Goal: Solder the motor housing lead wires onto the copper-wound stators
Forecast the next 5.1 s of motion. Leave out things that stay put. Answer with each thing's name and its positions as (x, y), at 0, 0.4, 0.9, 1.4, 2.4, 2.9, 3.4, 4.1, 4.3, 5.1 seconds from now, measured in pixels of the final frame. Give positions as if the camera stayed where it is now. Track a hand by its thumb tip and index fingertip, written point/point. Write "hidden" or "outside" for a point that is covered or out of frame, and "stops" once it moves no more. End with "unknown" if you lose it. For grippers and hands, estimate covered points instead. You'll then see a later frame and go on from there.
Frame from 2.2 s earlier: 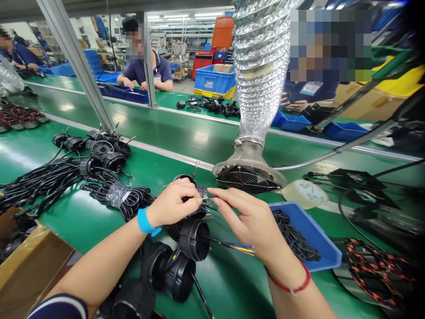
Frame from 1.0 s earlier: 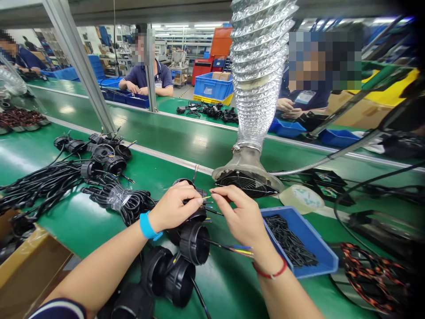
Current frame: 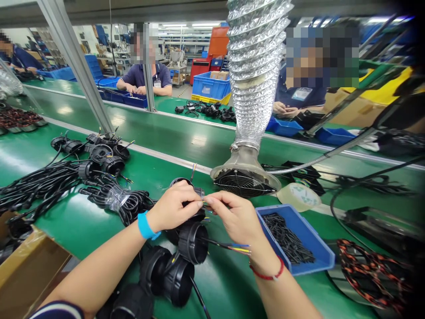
bundle of black cables with motor housings: (158, 237) (158, 237) (157, 231) (155, 225) (162, 196) (151, 207) (140, 219) (117, 214) (119, 199) (124, 197)
clear plastic wrap: (116, 198) (116, 198) (116, 198) (116, 198) hidden hidden (114, 197) (100, 198) (100, 199) (106, 208)
left hand: (202, 202)/(197, 214) (198, 194)/(199, 201) (190, 191)/(193, 195) (172, 171)/(175, 170) unknown
right hand: (206, 197)/(202, 205) (201, 198)/(202, 184) (195, 184)/(195, 185) (211, 186)/(209, 181) unknown

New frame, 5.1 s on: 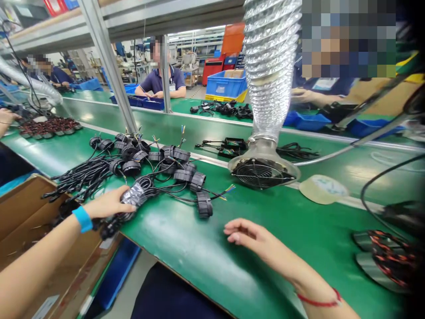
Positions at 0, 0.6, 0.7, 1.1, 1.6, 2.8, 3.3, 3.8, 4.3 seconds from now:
bundle of black cables with motor housings: (151, 184) (171, 189) (171, 191) (167, 191) (151, 197) (156, 202) (156, 201) (154, 210) (153, 210)
clear plastic wrap: (135, 195) (164, 212) (166, 213) (164, 210) (144, 216) (154, 226) (156, 235) (104, 242) (202, 255)
left hand: (137, 206)/(136, 193) (161, 219)/(163, 204) (158, 215)/(160, 202) (154, 203)/(157, 201) (132, 211)/(139, 205) (146, 218)/(142, 225) (125, 255)/(123, 223) (124, 223)/(133, 211) (127, 251)/(135, 248)
right hand: (227, 231)/(223, 228) (174, 216)/(174, 213) (176, 217)/(178, 211) (155, 212)/(169, 200) (154, 232)/(151, 229) (164, 226)/(157, 207) (169, 249)/(166, 256) (86, 281)/(79, 281) (288, 248)/(278, 255)

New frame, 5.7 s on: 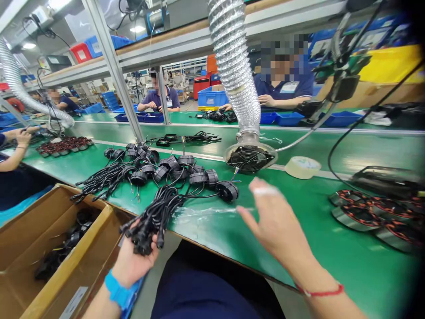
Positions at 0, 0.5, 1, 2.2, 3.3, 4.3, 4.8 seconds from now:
bundle of black cables with motor housings: (169, 197) (171, 197) (165, 192) (167, 182) (171, 182) (125, 176) (124, 177)
loose bunch of black cables with housings: (113, 172) (113, 172) (113, 172) (120, 172) (119, 169) (108, 166) (114, 162)
clear plastic wrap: (222, 211) hidden hidden (190, 200) (190, 199) (162, 204) (168, 193)
left hand: (145, 222)/(155, 222) (147, 216)/(158, 206) (150, 238)/(157, 236) (146, 152)/(143, 153) (143, 141)/(136, 138) (124, 189)/(125, 172) (171, 201)/(175, 183)

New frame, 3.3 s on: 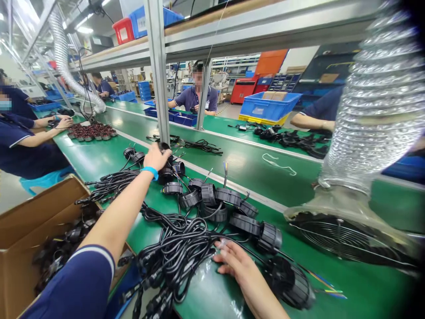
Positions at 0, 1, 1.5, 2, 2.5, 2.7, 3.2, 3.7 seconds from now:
bundle of black cables with motor housings: (196, 236) (135, 192) (133, 197) stops
loose bunch of black cables with housings: (131, 177) (118, 173) (126, 170) (126, 170) (126, 170) (126, 170) (126, 170) hidden
clear plastic wrap: (216, 264) (172, 242) (189, 269) (280, 298) outside (312, 268) (258, 145) (258, 145)
left hand: (167, 150)/(160, 143) (130, 207)/(136, 184) (192, 284)/(202, 241) (299, 296)/(286, 305) outside outside (232, 101)/(207, 95) (265, 50)/(276, 85)
right hand: (218, 246)/(217, 242) (138, 196)/(140, 196) (182, 288)/(176, 302) (296, 316)/outside outside outside/(367, 304) (339, 318)/(343, 291) unknown

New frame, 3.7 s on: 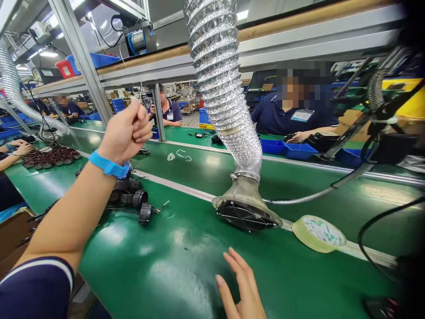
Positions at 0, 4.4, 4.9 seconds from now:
solder wire: (141, 97) (188, 185) (147, 254)
left hand: (131, 106)/(147, 125) (204, 193)/(197, 196) (147, 263)/(139, 271)

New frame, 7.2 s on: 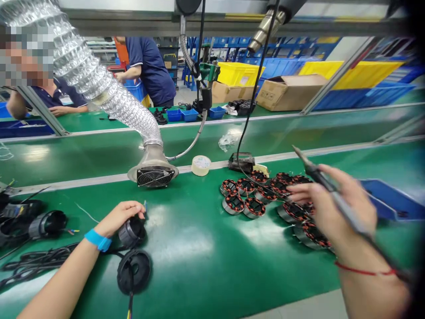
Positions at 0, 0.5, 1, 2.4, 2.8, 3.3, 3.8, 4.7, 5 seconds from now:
solder wire: (110, 222) (102, 230) (92, 227) stops
black motor housing pair with coiled cable: (133, 248) (111, 302) (111, 302) (111, 302) (111, 302) (111, 302) (108, 310) (109, 297) (111, 295)
soldering iron: (332, 191) (259, 208) (185, 238) (176, 239) (184, 233) (187, 228) (195, 235) (170, 241) (173, 240)
copper-wound stator: (233, 205) (235, 204) (176, 231) (164, 239) (169, 230) (172, 226) (158, 227) stops
left hand: (143, 208)/(143, 216) (159, 226)/(160, 227) (153, 220)/(152, 231) (158, 223)/(156, 232) (160, 241)/(153, 250) (147, 267)/(154, 262) outside (145, 271)/(150, 280) (147, 255)/(149, 256)
right hand: (305, 184)/(316, 168) (246, 210)/(248, 203) (179, 239)/(173, 235) (164, 251)/(162, 228) (168, 240)/(169, 218) (173, 236)/(172, 213) (179, 233)/(175, 217) (151, 252)/(152, 227) (155, 246)/(156, 224)

